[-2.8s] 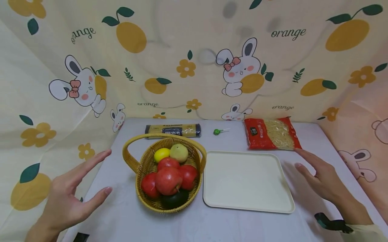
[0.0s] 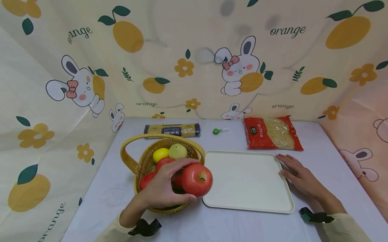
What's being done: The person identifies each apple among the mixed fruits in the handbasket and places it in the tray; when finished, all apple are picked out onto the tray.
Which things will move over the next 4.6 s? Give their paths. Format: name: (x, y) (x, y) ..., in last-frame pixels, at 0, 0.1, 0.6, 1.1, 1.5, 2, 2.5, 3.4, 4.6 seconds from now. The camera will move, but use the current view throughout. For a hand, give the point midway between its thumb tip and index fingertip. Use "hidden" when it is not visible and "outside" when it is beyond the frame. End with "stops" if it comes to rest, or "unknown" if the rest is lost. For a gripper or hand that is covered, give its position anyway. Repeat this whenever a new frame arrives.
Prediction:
red apple: (197, 179) (203, 183) (231, 183) (252, 175) (260, 164) (270, 164) stops
left hand: (203, 179) (209, 182) (238, 181) (258, 172) (264, 162) (273, 163) (273, 162) (243, 189) (192, 177)

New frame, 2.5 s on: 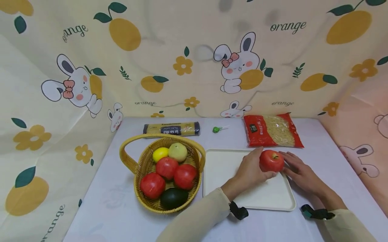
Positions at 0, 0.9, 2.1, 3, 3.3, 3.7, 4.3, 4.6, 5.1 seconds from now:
red apple: (186, 176) (186, 176) (186, 178) (187, 178) (186, 177) (183, 175) (212, 194) (224, 194) (245, 191)
left hand: (274, 160) (244, 189) (192, 177) (193, 177) (192, 175) (188, 174) (213, 190) (226, 191) (247, 187)

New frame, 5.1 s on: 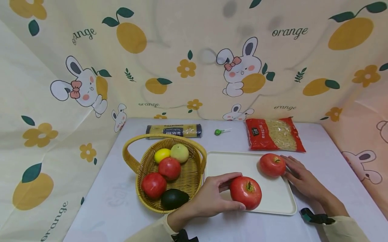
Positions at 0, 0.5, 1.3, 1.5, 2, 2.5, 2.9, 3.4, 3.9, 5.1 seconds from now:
red apple: (246, 192) (260, 192) (276, 190) (277, 191) stops
left hand: (247, 189) (263, 188) (278, 186) (280, 188) (282, 189) (280, 185) (281, 189) (260, 194) (202, 181) (164, 191)

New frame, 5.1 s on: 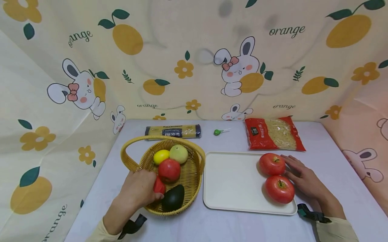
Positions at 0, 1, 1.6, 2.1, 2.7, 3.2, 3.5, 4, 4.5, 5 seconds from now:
red apple: (157, 187) (174, 177) (221, 194) (241, 182) (248, 171) (248, 165) (248, 165) (247, 161) stops
left hand: (163, 192) (180, 176) (226, 192) (246, 179) (253, 166) (253, 162) (254, 162) (252, 159) (251, 158) (256, 158)

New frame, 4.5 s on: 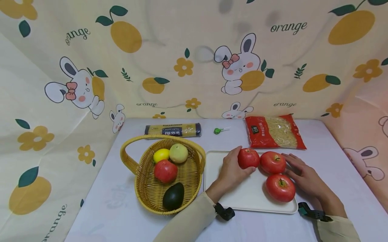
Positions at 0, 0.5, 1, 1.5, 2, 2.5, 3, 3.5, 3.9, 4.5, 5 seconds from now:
red apple: (166, 171) (166, 171) (166, 171) (166, 171) (166, 171) (166, 172) (166, 174) (166, 176) (166, 174) (174, 172) (198, 184)
left hand: (251, 157) (257, 157) (252, 166) (207, 170) (170, 171) (168, 168) (174, 172) (173, 175) (173, 173) (180, 171) (202, 183)

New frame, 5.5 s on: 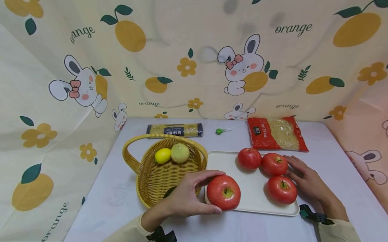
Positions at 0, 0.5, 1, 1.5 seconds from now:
red apple: (223, 192) (241, 194) (248, 192) (250, 187)
left hand: (227, 192) (245, 193) (252, 190) (256, 186)

